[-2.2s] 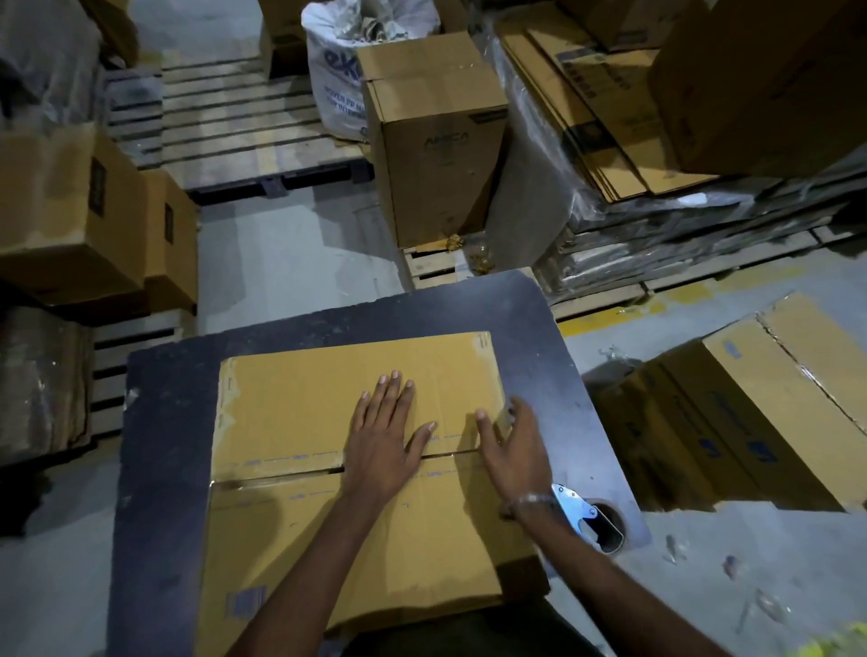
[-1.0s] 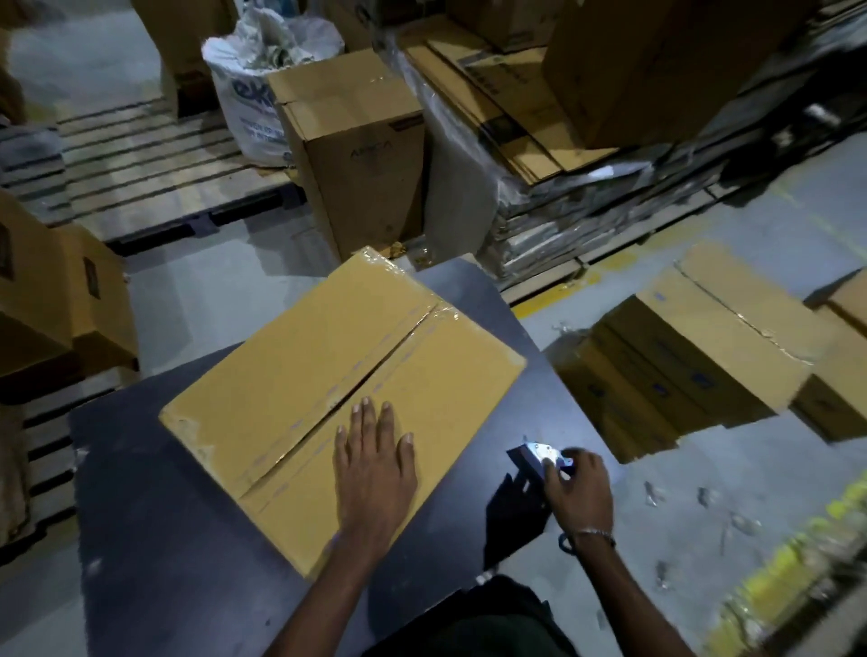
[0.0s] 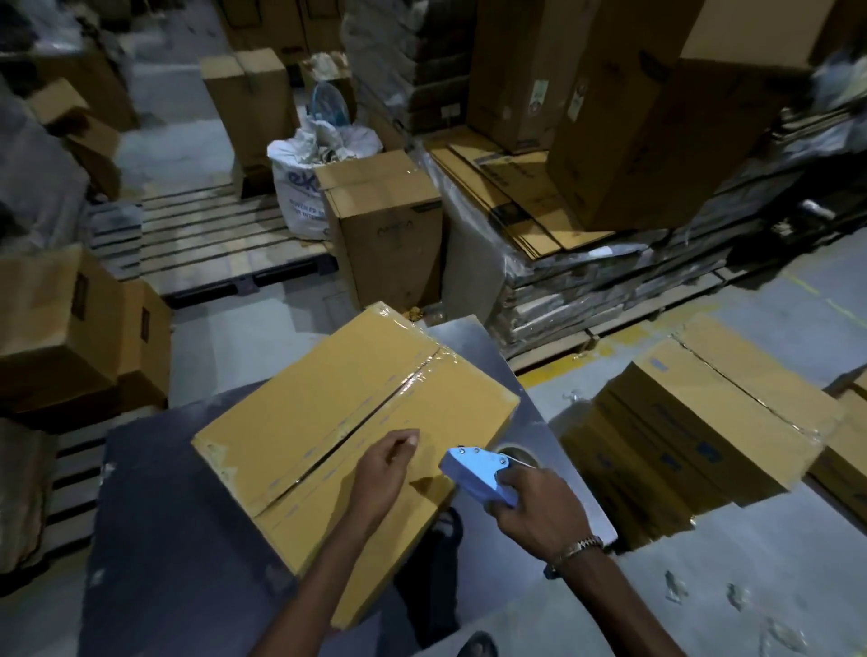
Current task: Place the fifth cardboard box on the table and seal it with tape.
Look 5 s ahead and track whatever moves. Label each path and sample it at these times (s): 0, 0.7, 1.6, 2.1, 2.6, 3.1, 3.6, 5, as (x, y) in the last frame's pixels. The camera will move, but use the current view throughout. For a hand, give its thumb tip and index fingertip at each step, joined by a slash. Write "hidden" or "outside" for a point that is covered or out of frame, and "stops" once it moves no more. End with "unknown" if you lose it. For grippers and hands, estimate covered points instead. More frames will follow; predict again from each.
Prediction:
blue tape dispenser: (488, 475) (234, 470) (177, 472) (209, 471) (199, 474) (194, 478) (231, 522) (289, 590)
left hand: (413, 442)/(423, 436) (233, 445)/(244, 428) (188, 432)/(181, 399) (206, 439)/(210, 423) (194, 463)/(206, 455) (211, 438)/(210, 437) (207, 432)/(205, 435) (286, 447)/(247, 422)
right hand: (490, 503)/(496, 492) (242, 491)/(290, 476) (175, 465)/(216, 485) (217, 463)/(239, 485) (210, 463)/(235, 477) (209, 467)/(231, 480) (242, 516)/(268, 526) (294, 577)/(322, 595)

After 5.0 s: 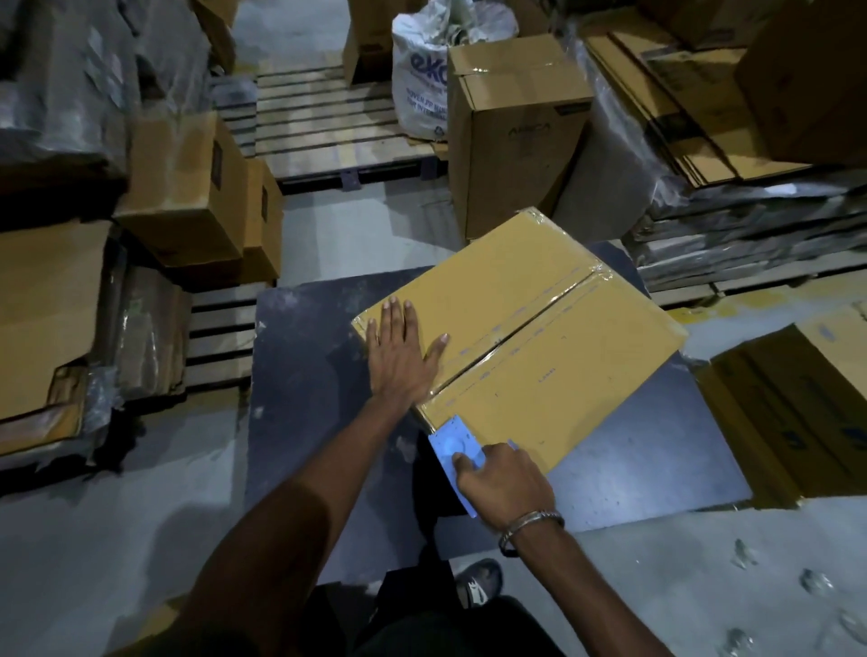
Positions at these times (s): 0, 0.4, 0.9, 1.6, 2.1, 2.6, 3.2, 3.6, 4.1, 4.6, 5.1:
blue tape dispenser: (459, 461) (469, 466) (482, 491) (513, 527) (522, 537) (556, 573) (566, 584) (544, 561) (594, 577) (662, 485) (655, 483)
left hand: (441, 335)/(402, 304) (460, 351)/(425, 316) (479, 366)/(445, 331) (507, 399)/(486, 361) (526, 421)/(499, 369) (525, 420)/(501, 368) (526, 420)/(502, 371) (525, 418)/(500, 372) (526, 417)/(501, 371) (525, 417)/(502, 371) (530, 428)/(506, 375)
right hand: (462, 451)/(481, 473) (472, 459)/(496, 492) (482, 480)/(507, 509) (515, 519)/(546, 551) (522, 532)/(541, 557) (555, 565)/(585, 599) (564, 578)/(592, 614) (544, 554)/(565, 587) (587, 552)/(605, 572) (654, 496)/(668, 490) (594, 493)/(611, 479)

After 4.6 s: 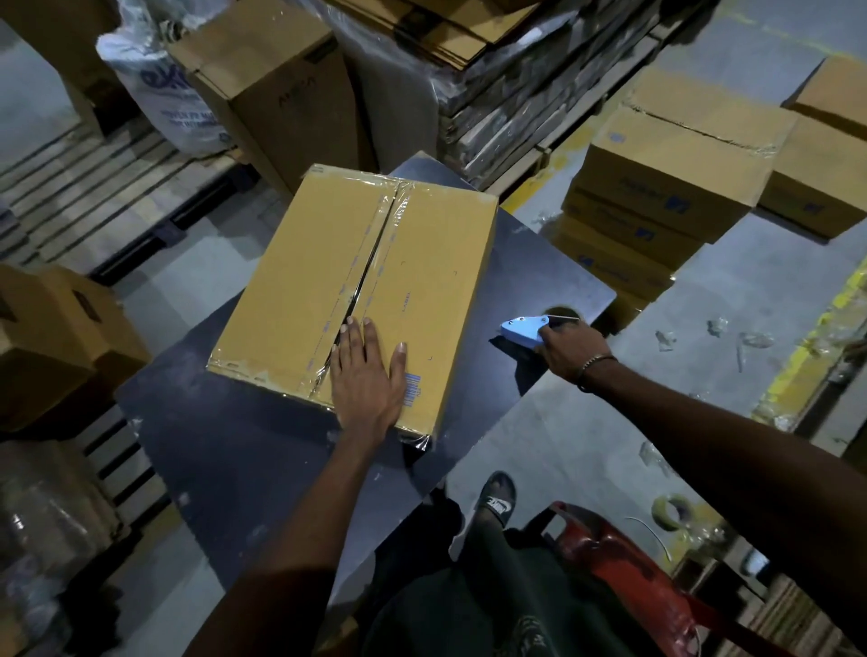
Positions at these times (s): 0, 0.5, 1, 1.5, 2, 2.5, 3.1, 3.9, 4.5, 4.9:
left hand: (400, 347)/(363, 322) (407, 354)/(369, 323) (399, 420)/(374, 356) (398, 432)/(375, 357) (372, 381)/(376, 359) (316, 375)/(293, 367) (331, 398)/(359, 407) (240, 365)/(226, 399) (208, 341)/(210, 346) (206, 347)/(236, 355)
right hand: (541, 342)/(551, 331) (490, 370)/(498, 351) (439, 429)/(422, 338) (427, 440)/(408, 348) (397, 460)/(405, 349) (396, 430)/(407, 363) (421, 435)/(407, 367) (398, 378)/(393, 345) (383, 351)/(393, 338) (379, 349)/(390, 338)

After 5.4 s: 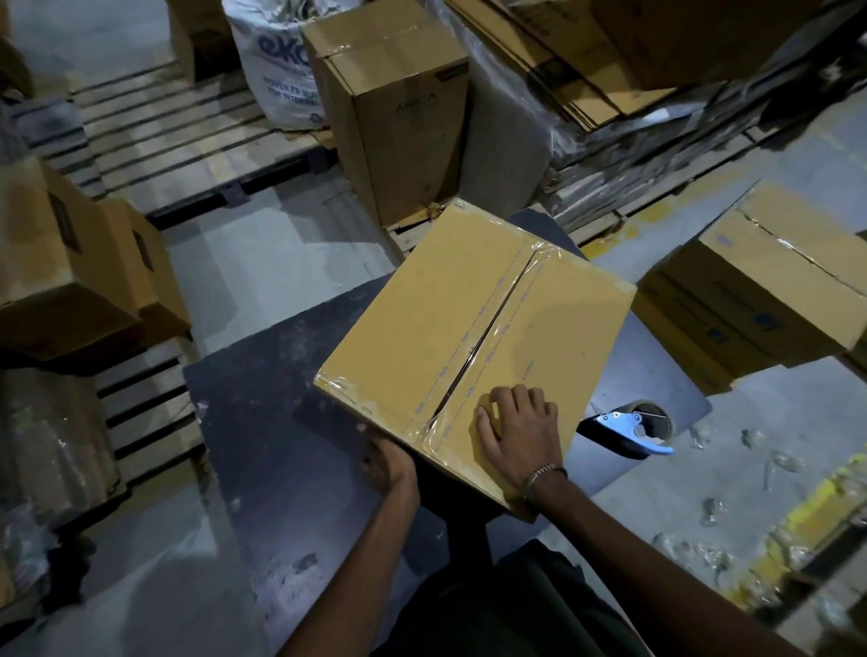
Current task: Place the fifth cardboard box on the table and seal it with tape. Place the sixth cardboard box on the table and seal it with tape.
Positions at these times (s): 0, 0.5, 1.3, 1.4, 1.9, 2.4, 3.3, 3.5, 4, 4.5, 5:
cardboard box with taped edges: (477, 350) (497, 353) (567, 326) (588, 305) (852, 200) outside outside outside outside hidden hidden
left hand: (373, 434)/(376, 442) (341, 428)/(371, 430) (468, 368)/(377, 412) (481, 347)/(385, 381) (707, 199)/(619, 159) outside/(841, 115) (842, 206)/(820, 179) (845, 215)/(828, 192) (696, 268)/(681, 271) (498, 626)/(488, 618) outside
right hand: (485, 413)/(498, 405) (491, 344)/(506, 327) (538, 274)/(561, 224) (562, 252)/(594, 205) (865, 197)/outside outside outside outside (706, 271)/(697, 254) (517, 566)/(491, 540) outside

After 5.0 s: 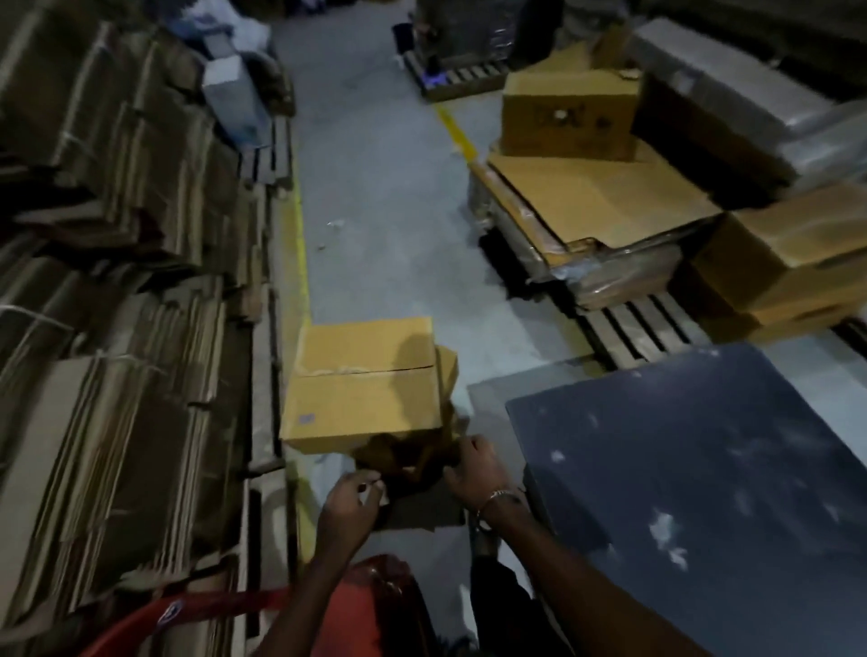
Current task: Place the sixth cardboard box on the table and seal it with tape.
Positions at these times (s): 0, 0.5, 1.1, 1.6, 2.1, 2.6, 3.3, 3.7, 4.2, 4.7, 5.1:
cardboard box with torn seam: (363, 383) (363, 383) (365, 382) (365, 384) (391, 323) (649, 413) (804, 599) (799, 582) (776, 556) (784, 562) (777, 567)
left hand: (380, 484)/(380, 483) (360, 420)/(342, 416) (320, 375)/(297, 368) (324, 375)/(295, 361) (345, 302)/(302, 288) (601, 367)/(557, 310) (787, 523)/(766, 448) (834, 598)/(863, 562) outside outside outside
right hand: (446, 471)/(454, 450) (428, 387)/(433, 373) (392, 379)/(419, 347) (384, 378)/(415, 339) (427, 299)/(478, 278) (745, 429)/(851, 450) outside outside outside outside outside

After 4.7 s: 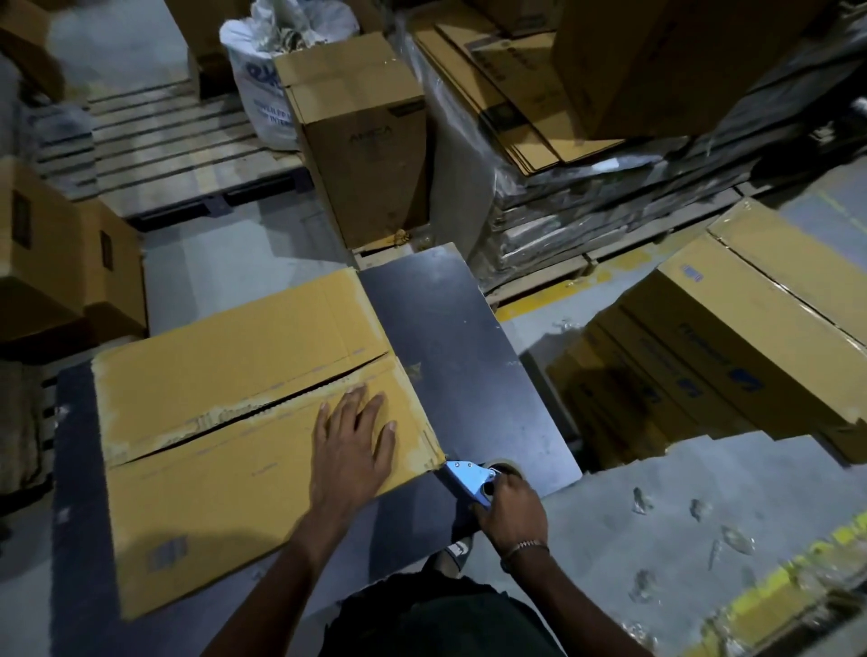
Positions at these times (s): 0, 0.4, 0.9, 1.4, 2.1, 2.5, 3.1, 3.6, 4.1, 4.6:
blue tape dispenser: (481, 482) (498, 448) (371, 369) (189, 429) (63, 462) (83, 448) (80, 455) (147, 439) (212, 414) (253, 399)
cardboard box with torn seam: (260, 433) (266, 437) (272, 421) (272, 421) (272, 421) (272, 421) (272, 421) (280, 405) (284, 411) (289, 416)
left hand: (384, 425)/(374, 398) (386, 425)/(376, 398) (309, 365)/(335, 366) (179, 419)/(192, 405) (76, 471)/(74, 468) (103, 472)/(98, 469) (101, 458)/(116, 459) (107, 463)/(120, 460) stops
right hand: (474, 514)/(489, 495) (496, 480)/(501, 474) (389, 397)/(398, 379) (214, 448)/(237, 408) (106, 437)/(167, 425) (128, 429)/(167, 416) (107, 449)/(163, 422) (150, 438)/(213, 404) (231, 406)/(280, 383) (267, 391)/(314, 369)

